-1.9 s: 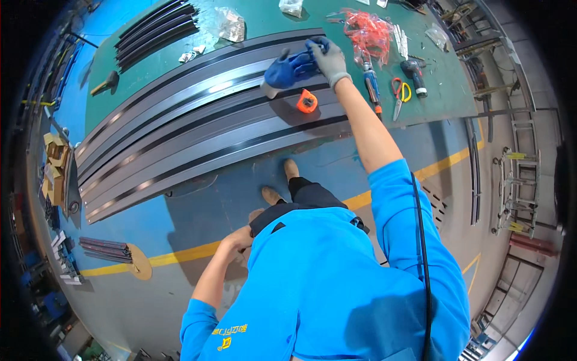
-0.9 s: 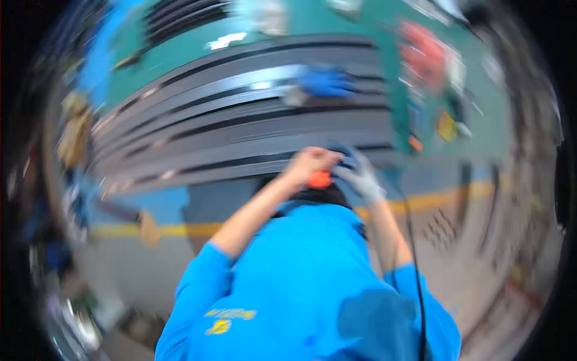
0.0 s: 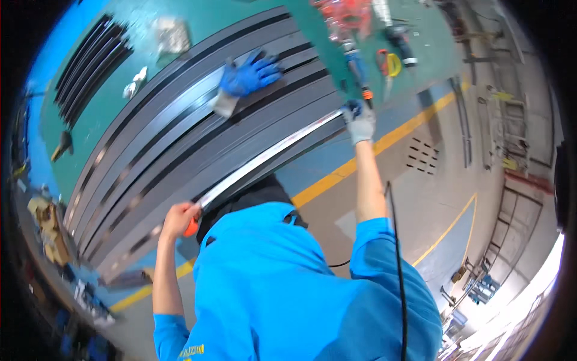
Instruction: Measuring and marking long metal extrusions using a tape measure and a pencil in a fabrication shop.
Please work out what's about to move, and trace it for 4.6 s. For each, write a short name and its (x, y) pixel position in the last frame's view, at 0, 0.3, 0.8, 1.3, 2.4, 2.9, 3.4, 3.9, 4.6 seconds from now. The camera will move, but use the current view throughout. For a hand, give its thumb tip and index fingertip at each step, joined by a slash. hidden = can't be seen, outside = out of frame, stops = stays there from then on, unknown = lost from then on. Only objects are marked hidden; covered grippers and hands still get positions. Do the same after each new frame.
orange tape measure: (189, 226) (157, 241) (140, 252) (141, 253) (140, 253) (140, 252) (140, 252) (140, 252) (162, 280)
left hand: (196, 206)/(196, 216) (165, 220)/(164, 231) (144, 235)/(144, 243) stops
right hand: (345, 111)/(350, 102) (354, 107)/(361, 100) (222, 147)/(217, 143) (163, 210)/(164, 207) (166, 203)/(169, 203) (166, 209)/(169, 207) (165, 210)/(169, 209) (164, 202)/(165, 200) (179, 206)/(173, 192)

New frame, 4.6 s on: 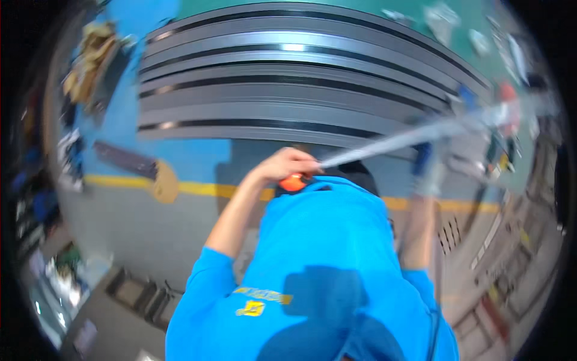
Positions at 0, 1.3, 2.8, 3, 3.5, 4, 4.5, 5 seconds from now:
orange tape measure: (292, 181) (390, 140) stops
left hand: (318, 165)/(320, 171) (236, 106)/(242, 108) (234, 102)/(236, 109) stops
right hand: (433, 141)/(428, 125) (384, 146)/(383, 126) (388, 141)/(388, 122) stops

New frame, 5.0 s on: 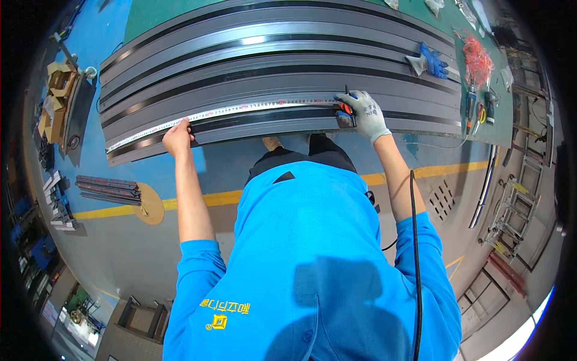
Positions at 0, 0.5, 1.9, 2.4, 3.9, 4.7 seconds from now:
orange tape measure: (346, 109) (286, 129) (284, 133) (246, 136) (247, 131) (246, 129)
black marking pen: (351, 106) hidden hidden hidden (316, 100) (313, 100)
left hand: (181, 119)/(186, 125) (280, 95)/(281, 100) (312, 117)/(298, 123) (260, 115)/(248, 123) stops
right hand: (342, 115)/(337, 96) (289, 127)/(298, 103) (425, 122)/(423, 131) (419, 120)/(420, 126) (305, 97)/(299, 100) (301, 99)/(298, 103)

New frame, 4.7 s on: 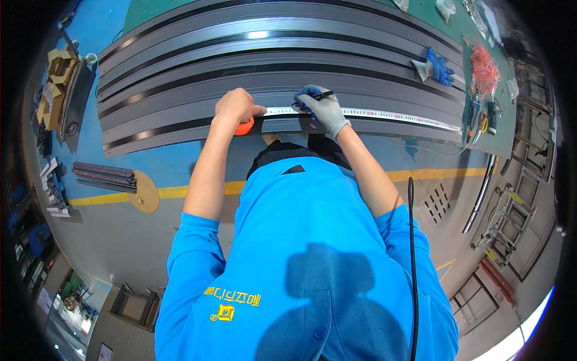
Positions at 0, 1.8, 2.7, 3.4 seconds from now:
orange tape measure: (243, 125) (242, 124) (277, 160) (325, 116)
black marking pen: (313, 98) (311, 99) hidden (330, 115)
left hand: (262, 111)/(248, 116) (262, 110)/(247, 116) (303, 134)/(302, 148) (204, 109)/(211, 109)
right hand: (300, 97)/(297, 100) (298, 100)/(296, 101) (418, 125)/(432, 112) (320, 123)/(316, 105)

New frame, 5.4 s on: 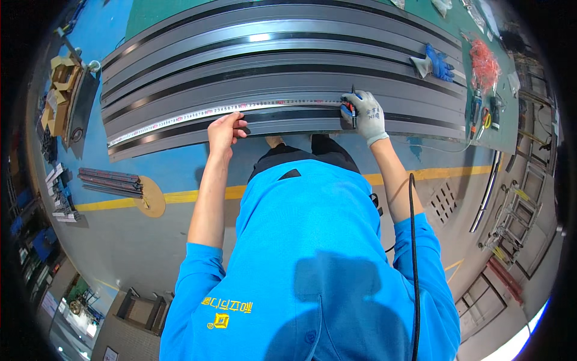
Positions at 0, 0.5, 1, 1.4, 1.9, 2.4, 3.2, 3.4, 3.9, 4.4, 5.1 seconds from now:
orange tape measure: (348, 110) (352, 108) (299, 142) (295, 162) (253, 162) (291, 117) (247, 116) (215, 130) stops
black marking pen: hidden (356, 109) (327, 131) (322, 73) hidden hidden hidden (394, 103) (315, 96) (320, 92) (315, 95)
left hand: (235, 112)/(242, 115) (236, 104)/(247, 108) (277, 95)/(293, 109) (299, 121)/(302, 138) (277, 140)/(270, 149) (322, 104)/(315, 114) (279, 102)/(262, 112) (248, 111)/(230, 122) stops

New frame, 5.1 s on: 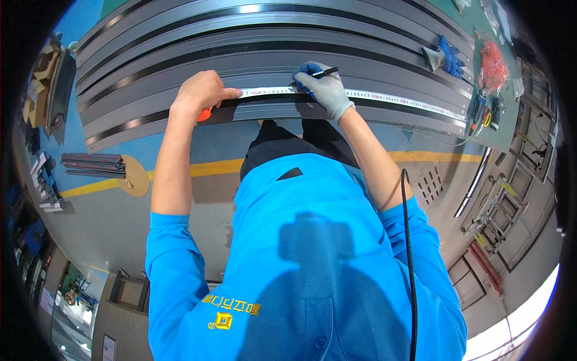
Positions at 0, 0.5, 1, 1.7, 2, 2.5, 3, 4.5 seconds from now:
orange tape measure: (203, 113) (203, 113) (203, 115) (202, 118) (251, 151) (280, 124) (370, 116) (356, 89)
black marking pen: (315, 77) (313, 78) (312, 78) (367, 86) (415, 170) (287, 125) hidden (362, 87)
right hand: (298, 78)/(296, 79) (296, 80)/(293, 81) (295, 80)/(293, 81) (358, 76)/(352, 66) (404, 133)/(406, 106) (271, 137)/(275, 103) (364, 121)/(358, 102) (352, 89)/(354, 78)

